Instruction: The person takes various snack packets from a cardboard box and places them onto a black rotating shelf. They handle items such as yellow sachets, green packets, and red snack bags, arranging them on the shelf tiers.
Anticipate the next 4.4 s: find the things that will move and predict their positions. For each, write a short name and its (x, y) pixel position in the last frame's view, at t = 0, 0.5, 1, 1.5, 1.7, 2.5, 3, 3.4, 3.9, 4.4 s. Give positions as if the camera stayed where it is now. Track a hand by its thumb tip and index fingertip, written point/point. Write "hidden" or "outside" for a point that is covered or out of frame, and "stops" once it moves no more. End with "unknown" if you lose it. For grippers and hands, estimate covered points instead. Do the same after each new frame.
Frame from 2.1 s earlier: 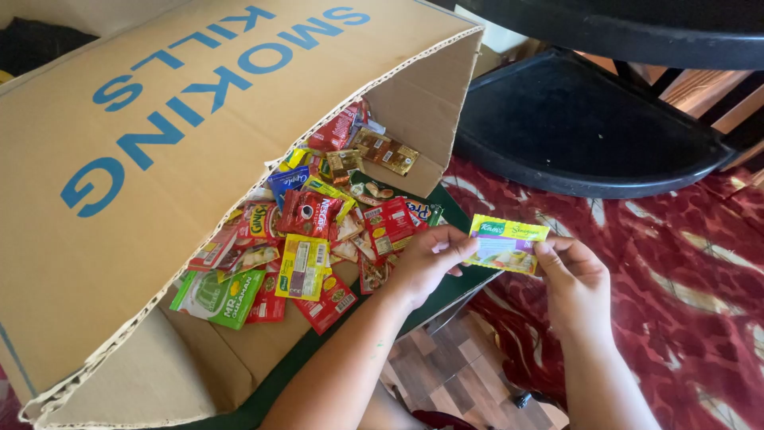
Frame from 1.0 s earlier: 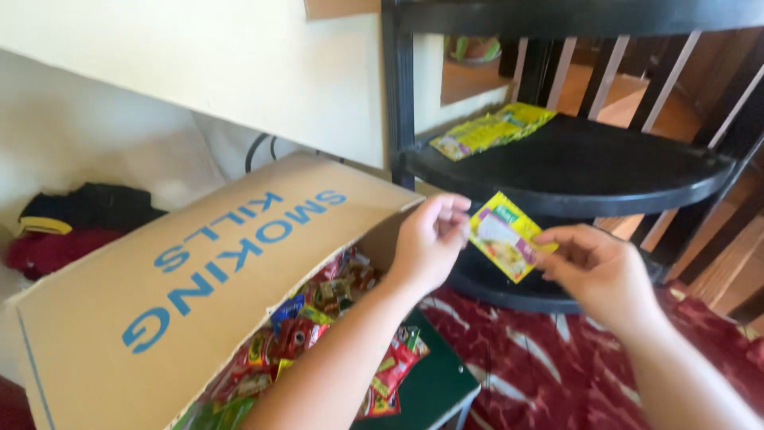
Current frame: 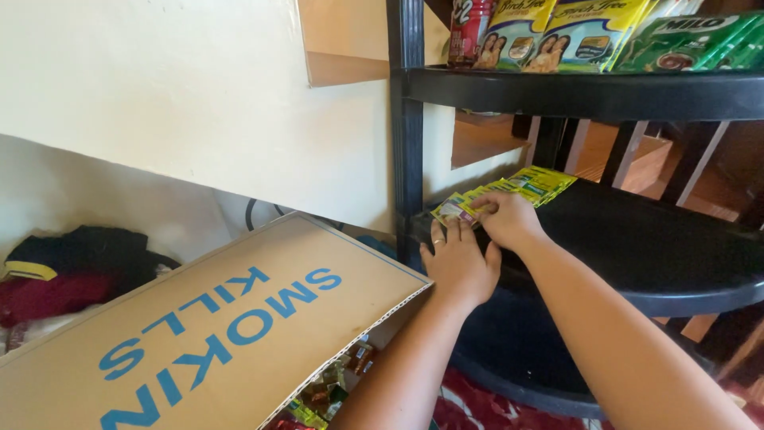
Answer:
left hand: (494, 246)/(460, 217) (491, 241)/(454, 210) (486, 246)/(463, 208) (486, 245)/(464, 220) (486, 246)/(466, 226) (487, 242)/(466, 213) (511, 267)/(481, 218) (516, 336)/(477, 274) outside/(457, 424) outside
right hand: (481, 215)/(474, 206) (454, 214)/(454, 209) (456, 204)/(460, 221) (507, 170)/(489, 187) (535, 171)/(511, 187) (513, 179)/(514, 178) (538, 200)/(524, 193) (570, 256)/(536, 243) (558, 408)/(503, 385) outside

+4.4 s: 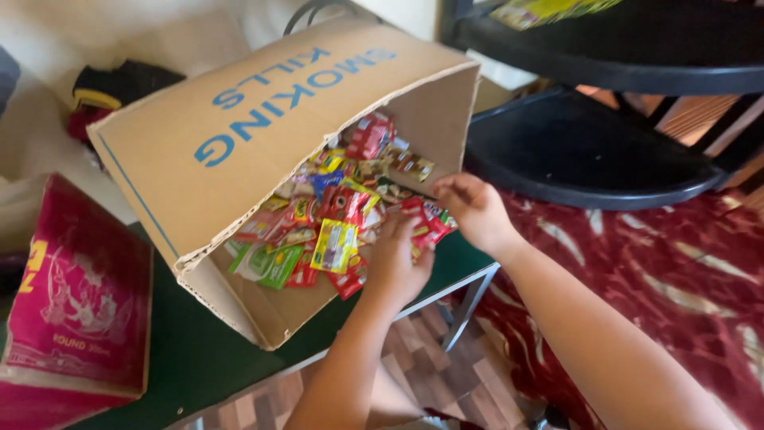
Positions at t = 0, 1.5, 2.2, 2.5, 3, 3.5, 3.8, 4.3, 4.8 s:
yellow Knorr sachet: (335, 246) (492, 246) (503, 234) (505, 238) (497, 246) (491, 234) (490, 220) (514, 232) (513, 232)
left hand: (427, 244)/(416, 216) (489, 251)/(492, 230) (505, 241)/(505, 232) (497, 234)/(494, 237) (490, 225)/(495, 230) (476, 209)/(483, 217) (464, 198)/(467, 203) (489, 227)/(494, 227) (497, 233)/(503, 226)
right hand: (441, 194)/(435, 189) (499, 238)/(496, 227) (506, 240)/(503, 229) (511, 235)/(500, 233) (510, 232)/(507, 231) (503, 225)/(499, 223) (509, 233)/(506, 232) (533, 219)/(532, 216) (524, 226)/(524, 218)

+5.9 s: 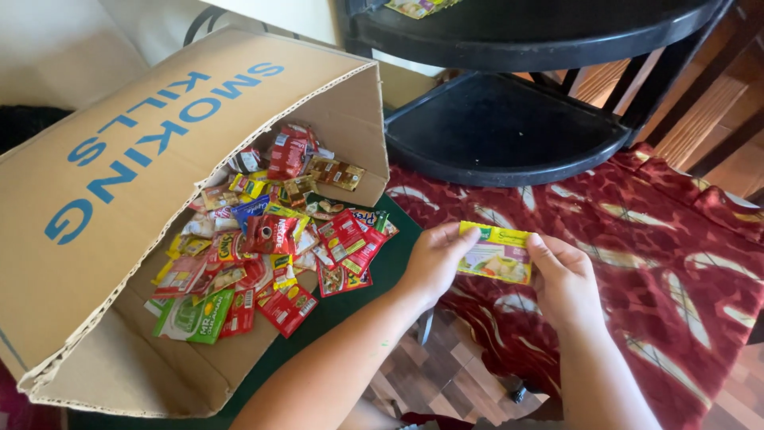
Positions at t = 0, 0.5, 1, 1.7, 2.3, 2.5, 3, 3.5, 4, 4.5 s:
yellow Knorr sachet: (497, 252) (466, 158) outside (402, 3) (400, 16) stops
left hand: (473, 230)/(481, 234) (464, 126)/(460, 127) (443, 54)/outside (421, 23)/(394, 11) (419, 35)/(392, 20) (419, 36)/(392, 13) (416, 37)/(395, 21) (412, 36)/(401, 24) stops
right hand: (536, 239)/(518, 239) (496, 181)/(489, 160) (475, 6)/outside (424, 4)/outside (432, 14)/(417, 9) (434, 24)/(416, 12) (424, 33)/(402, 22) (416, 40)/(402, 20) (433, 30)/(418, 2) (441, 27)/(435, 2)

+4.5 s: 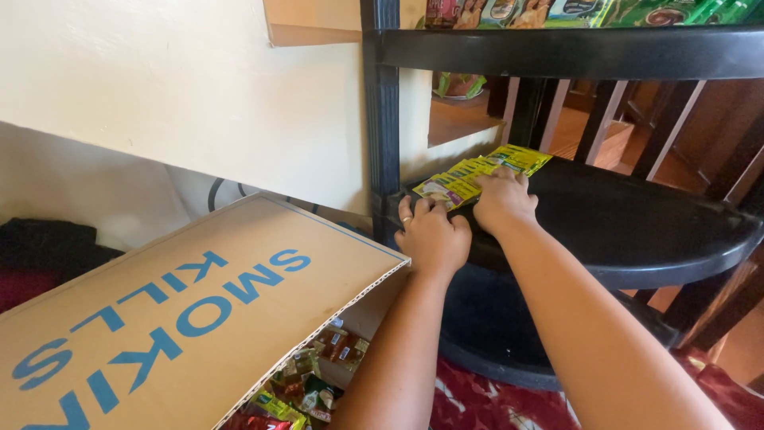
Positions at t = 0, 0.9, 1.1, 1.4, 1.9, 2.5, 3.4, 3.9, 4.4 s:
yellow Knorr sachet: (277, 429) (277, 429) (277, 429) (277, 429) (277, 429) (277, 429) (277, 429) (262, 429) outside
left hand: (454, 220)/(440, 203) (454, 219)/(441, 205) (453, 219)/(438, 195) (453, 220)/(438, 195) (506, 264)/(477, 204) outside outside outside outside
right hand: (484, 205)/(477, 178) (477, 205)/(472, 204) (475, 204)/(469, 202) (483, 193)/(475, 196) (532, 235)/(520, 233) outside outside outside outside

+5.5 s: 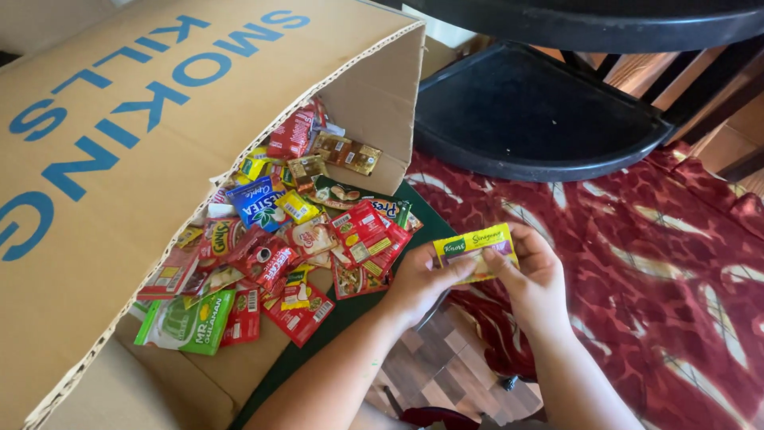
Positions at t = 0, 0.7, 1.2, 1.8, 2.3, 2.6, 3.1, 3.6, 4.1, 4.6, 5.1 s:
left hand: (467, 262)/(474, 251) (464, 252)/(472, 244) (462, 259)/(465, 251) (460, 251)/(466, 249) (441, 232)/(453, 240) (457, 250)/(461, 246) (466, 255)/(468, 242) (467, 252)/(469, 244) (458, 243)/(463, 248) (459, 245)/(466, 247) (444, 235)/(458, 243)
right hand: (490, 253)/(496, 230) (492, 250)/(485, 247) (494, 249)/(486, 248) (484, 259)/(481, 248) (484, 260)/(479, 255) (489, 259)/(485, 249) (481, 265)/(482, 248) (483, 262)/(482, 248) (498, 252)/(494, 248) (491, 255)/(484, 253) (511, 245)/(493, 247)

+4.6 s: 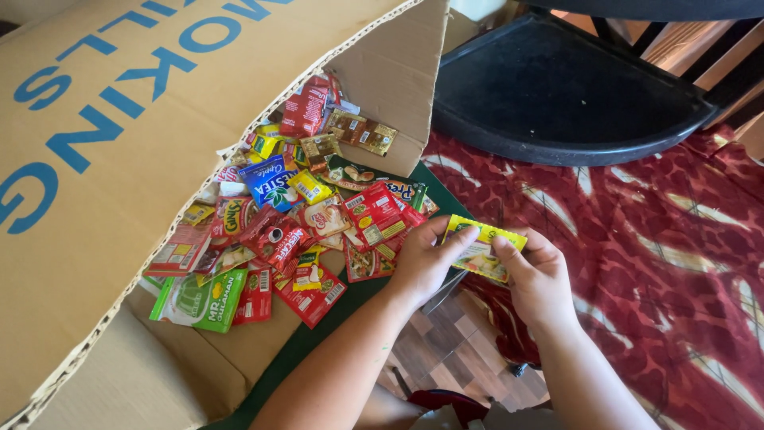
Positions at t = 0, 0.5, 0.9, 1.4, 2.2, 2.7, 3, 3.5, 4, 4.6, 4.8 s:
yellow Knorr sachet: (483, 248) (484, 247) (489, 238) (488, 233) outside outside outside outside outside outside outside
left hand: (471, 230)/(477, 233) (455, 220)/(469, 229) (455, 222)/(458, 223) (455, 216)/(454, 211) (527, 18)/outside outside (486, 2)/outside (485, 9)/outside (487, 7)/outside outside (510, 42)/outside
right hand: (504, 242)/(497, 240) (525, 232)/(506, 234) (531, 235)/(521, 230) (527, 237)/(524, 235) outside outside outside outside outside outside outside

